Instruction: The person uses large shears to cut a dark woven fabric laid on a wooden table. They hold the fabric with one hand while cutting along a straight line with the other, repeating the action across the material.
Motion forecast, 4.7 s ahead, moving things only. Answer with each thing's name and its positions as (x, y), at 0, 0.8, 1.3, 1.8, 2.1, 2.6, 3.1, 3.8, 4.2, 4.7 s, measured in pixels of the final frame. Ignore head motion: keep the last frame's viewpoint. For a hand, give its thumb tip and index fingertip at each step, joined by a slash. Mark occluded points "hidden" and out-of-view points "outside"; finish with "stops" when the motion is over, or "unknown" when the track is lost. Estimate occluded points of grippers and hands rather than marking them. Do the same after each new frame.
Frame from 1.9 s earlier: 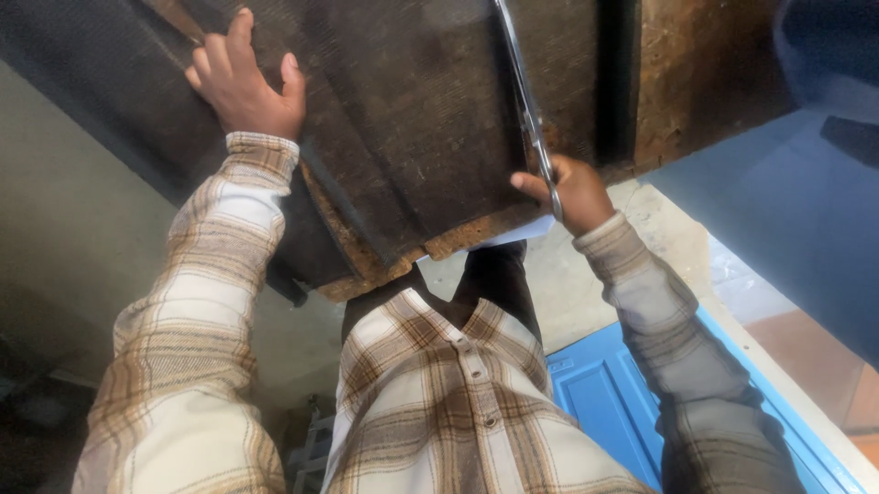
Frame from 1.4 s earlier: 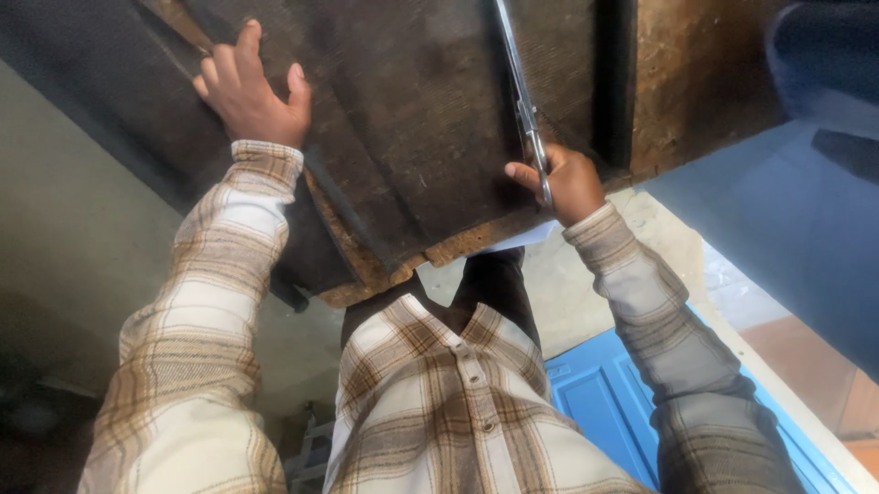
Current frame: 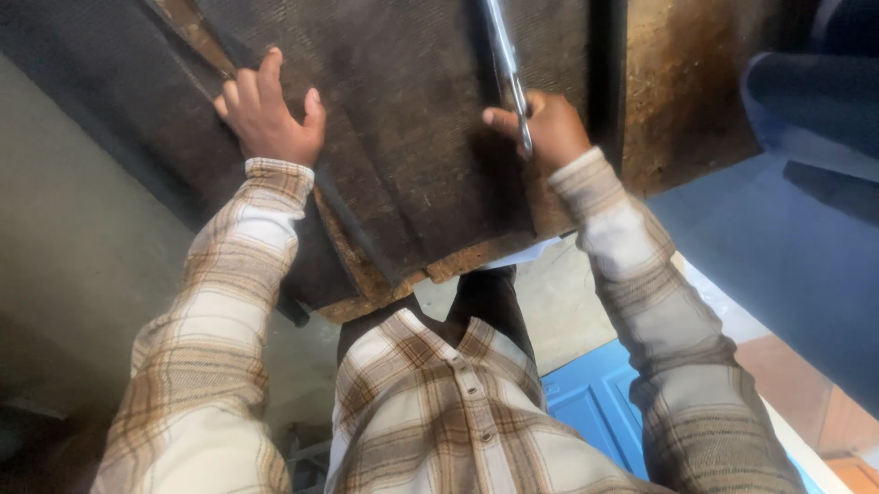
large metal shears: (507, 62) outside outside (497, 20) outside outside outside outside outside outside
dark woven mesh fabric: (385, 137) (353, 111) (340, 52) (348, 78) (343, 82) (341, 75) (340, 65) (334, 46) (331, 47) (328, 32)
left hand: (315, 92)/(275, 53) (316, 96)/(279, 56) (316, 99)/(281, 61) (314, 97)/(283, 64) (421, 61)/(399, 26) (516, 112)/(498, 92) (513, 120)/(501, 96) (512, 114)/(515, 63) stops
right hand: (483, 117)/(520, 126) (457, 43)/(501, 60) (451, 33)/(488, 51) (484, 95)/(518, 116) (483, 54)/(511, 77) outside/(484, 27) (463, 13)/(482, 25) outside outside outside

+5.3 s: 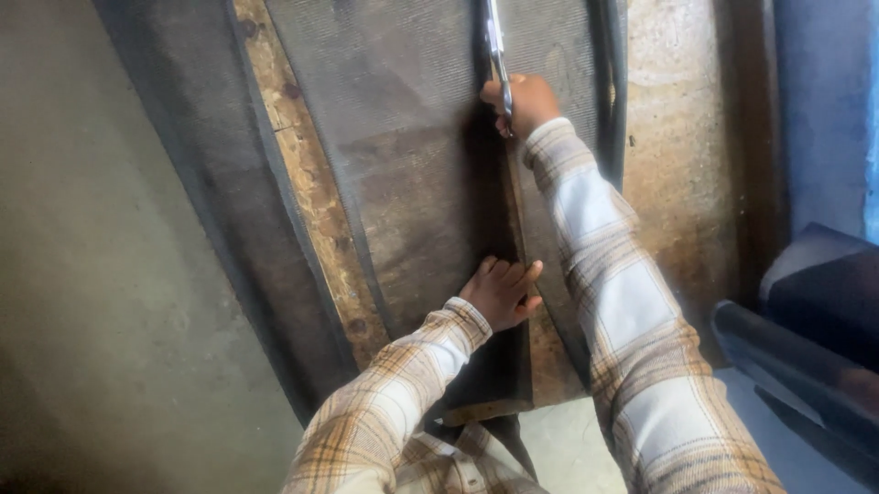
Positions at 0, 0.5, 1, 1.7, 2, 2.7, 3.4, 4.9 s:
large metal shears: (494, 47) outside outside outside outside outside (550, 198) (604, 269)
dark woven mesh fabric: (405, 199) (396, 189) (397, 176) (399, 150) (395, 143) (400, 119) (426, 197) (500, 254)
left hand: (536, 301)/(538, 265) (536, 302)/(539, 267) (537, 304)/(541, 268) (539, 305)/(540, 270) (538, 304)/(540, 267) (538, 302)/(540, 266) (542, 291)/(538, 269) (490, 435)/(482, 392)
right hand: (484, 94)/(496, 98) (476, 38)/(483, 51) outside/(484, 9) outside outside outside (542, 234)/(566, 234) (609, 309)/(623, 284)

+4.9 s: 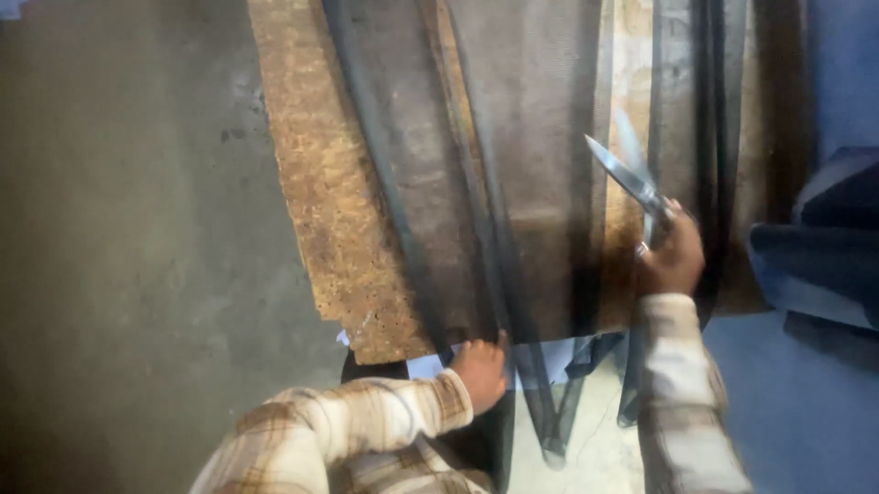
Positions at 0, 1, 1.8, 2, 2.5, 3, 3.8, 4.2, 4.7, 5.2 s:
large metal shears: (643, 192) (670, 296) (512, 385) (503, 358) (493, 324) (492, 324) (489, 302) (486, 286) (486, 279) (484, 263)
dark woven mesh fabric: (536, 192) (558, 189) (538, 262) (535, 261) (538, 256) (541, 249) (539, 247) (539, 245) stops
left hand: (506, 377)/(501, 333) (456, 278)/(441, 244) (438, 245)/(417, 217) stops
right hand: (644, 235)/(661, 204) (679, 336)/(691, 315) (510, 439)/(521, 446) (492, 407)/(501, 412) (477, 364)/(489, 373) (480, 367)/(485, 372) (475, 344)/(481, 349) (469, 330)/(479, 338) (470, 324)/(478, 334) (470, 311)/(479, 320)

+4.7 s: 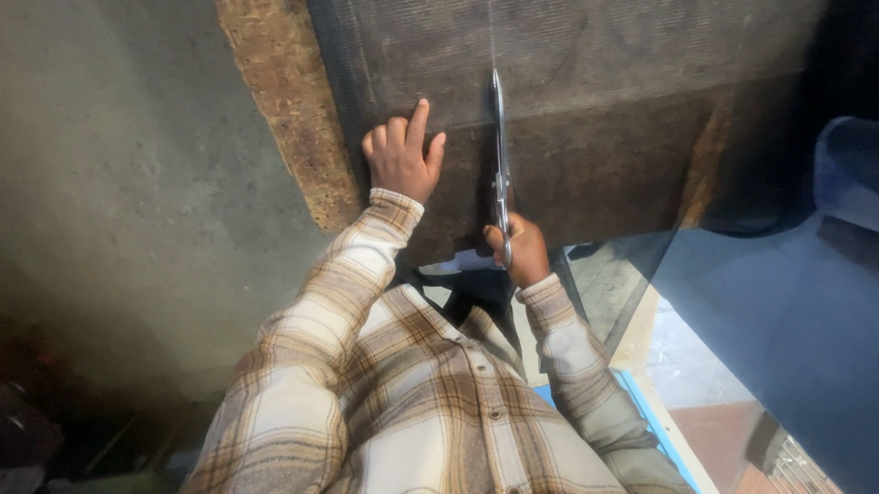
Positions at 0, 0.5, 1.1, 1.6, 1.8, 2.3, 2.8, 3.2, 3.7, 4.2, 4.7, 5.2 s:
large metal shears: (501, 176) (500, 157) (500, 136) (498, 115) (495, 83) (494, 80) (493, 55) (494, 15) (492, 9) outside outside outside
dark woven mesh fabric: (570, 130) (576, 122) (575, 105) (579, 80) (582, 81) (579, 65) (582, 43) (593, 24) outside outside outside outside
right hand: (483, 228)/(491, 238) (482, 214)/(492, 223) (481, 194)/(488, 201) (481, 174)/(489, 181) (478, 142)/(487, 151) (478, 139)/(487, 147) (477, 116)/(487, 124) (470, 67)/(483, 81) (477, 73)/(485, 80) (464, 1)/(483, 17) outside outside

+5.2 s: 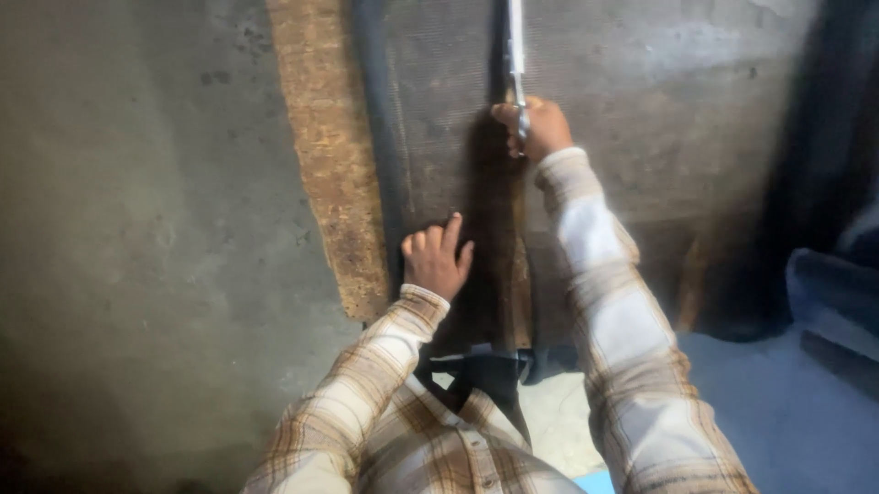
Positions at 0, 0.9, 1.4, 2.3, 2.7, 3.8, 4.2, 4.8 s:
large metal shears: (516, 66) (556, 66) (496, 37) (492, 212) (498, 128) (495, 81) (499, 30) (497, 21)
dark woven mesh fabric: (604, 172) hidden hidden outside outside outside outside outside
left hand: (470, 244)/(458, 215) (304, 215)/(312, 198) (246, 133)/(264, 125) outside outside outside outside outside
right hand: (497, 112)/(504, 114) (529, 114)/(537, 112) (476, 96)/(490, 102) (463, 241)/(475, 247) (474, 161)/(490, 173) (481, 109)/(489, 119) (481, 58)/(495, 77) (482, 51)/(500, 69)

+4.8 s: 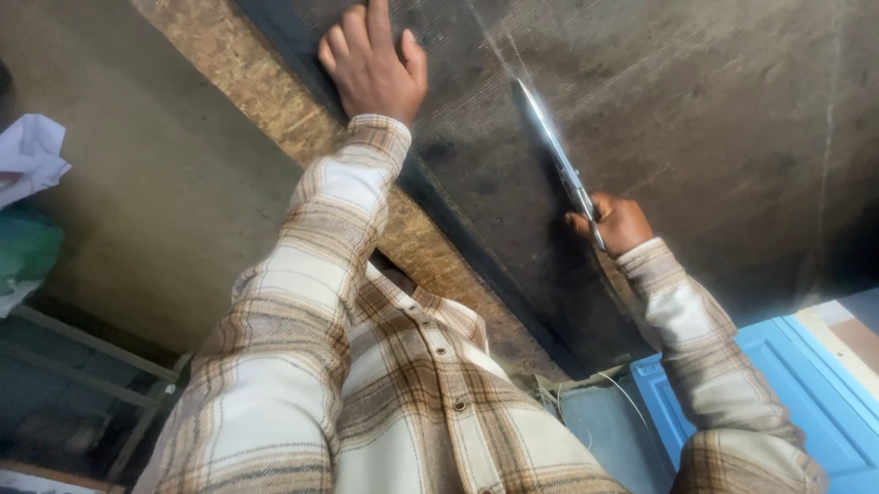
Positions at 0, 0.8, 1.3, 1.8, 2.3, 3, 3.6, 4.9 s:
large metal shears: (569, 174) (549, 132) (537, 105) (517, 69) (509, 55) (492, 21) (502, 34) outside
dark woven mesh fabric: (625, 144) (595, 122) (580, 99) (564, 89) (570, 80) (554, 114) outside outside
left hand: (405, 29)/outside (414, 26)/outside (418, 24)/outside (417, 23)/outside (416, 21)/outside (413, 15)/outside outside outside
right hand: (568, 217)/(587, 221) (545, 186)/(574, 189) (531, 165)/(571, 170) (509, 128)/(551, 136) (498, 118)/(546, 125) (480, 94)/(525, 94) (503, 104)/(521, 104) (423, 10)/(474, 11)

